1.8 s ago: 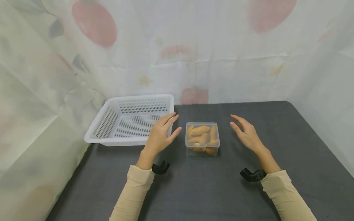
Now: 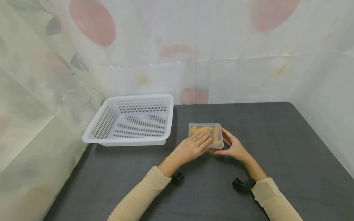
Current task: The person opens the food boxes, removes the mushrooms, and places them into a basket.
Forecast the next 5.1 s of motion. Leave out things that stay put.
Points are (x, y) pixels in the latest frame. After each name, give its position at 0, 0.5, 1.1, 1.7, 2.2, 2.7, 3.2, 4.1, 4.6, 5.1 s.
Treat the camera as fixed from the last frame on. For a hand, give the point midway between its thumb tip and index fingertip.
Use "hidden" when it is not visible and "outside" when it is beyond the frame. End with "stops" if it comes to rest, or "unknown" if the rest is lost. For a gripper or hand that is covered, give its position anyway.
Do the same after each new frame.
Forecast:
left hand: (206, 145) (205, 146) (206, 144) (206, 145) (205, 142) (206, 139) (204, 131) (189, 143) (188, 138) (189, 126)

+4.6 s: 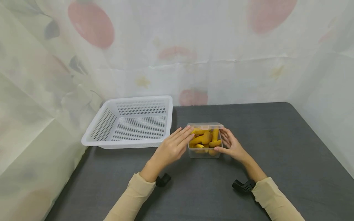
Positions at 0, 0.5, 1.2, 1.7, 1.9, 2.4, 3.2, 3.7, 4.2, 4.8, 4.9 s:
yellow mushroom: (200, 131) (200, 131) (200, 131) (200, 131) (200, 131) (200, 131) (200, 131) (200, 131) (200, 129) (197, 126) (195, 126)
left hand: (187, 139) (189, 127) (189, 114) (191, 109) (192, 108) (192, 108) (190, 129) (191, 132) (191, 130) (186, 130) (185, 129)

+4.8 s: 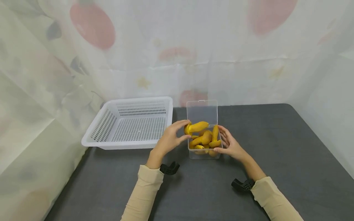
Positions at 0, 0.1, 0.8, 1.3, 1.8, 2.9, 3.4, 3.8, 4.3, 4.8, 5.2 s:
yellow mushroom: (197, 127) (195, 127) (179, 120) (165, 116) (158, 118) hidden (144, 137) stops
left hand: (187, 130) (185, 130) (170, 124) (156, 121) (149, 122) (166, 122) (180, 127) (193, 135) (201, 140) stops

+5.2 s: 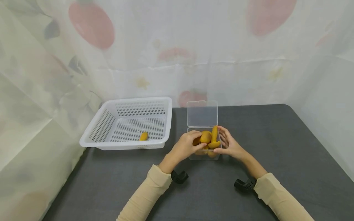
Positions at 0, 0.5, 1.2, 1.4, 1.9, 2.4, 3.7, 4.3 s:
yellow mushroom: (202, 139) (202, 135) (194, 126) (188, 124) (172, 120) (160, 121) (155, 134) (155, 134)
left hand: (202, 141) (201, 138) (192, 129) (186, 127) (171, 123) (159, 123) (163, 128) (178, 131)

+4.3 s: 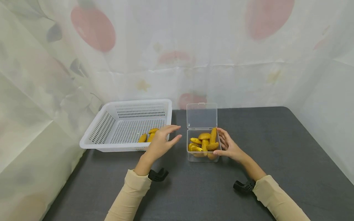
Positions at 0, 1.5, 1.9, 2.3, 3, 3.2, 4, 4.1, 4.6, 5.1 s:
yellow mushroom: (213, 140) (213, 140) (214, 139) (214, 139) (212, 137) (210, 136) (200, 126) (198, 125) (184, 121) (169, 117)
left hand: (177, 133) (208, 143) (212, 143) (212, 144) (207, 141) (205, 140) (194, 132) (191, 131) (178, 127) (162, 124)

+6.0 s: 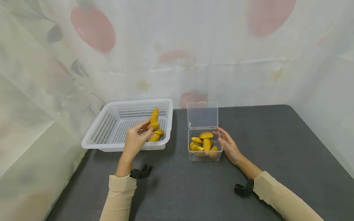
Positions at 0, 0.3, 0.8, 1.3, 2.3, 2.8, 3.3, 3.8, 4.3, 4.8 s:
yellow mushroom: (154, 120) (151, 123) (149, 128) (162, 136) stops
left hand: (147, 125) (144, 127) (141, 131) (150, 132) (193, 137) (195, 137) (201, 136) (202, 136) (202, 136) (201, 133)

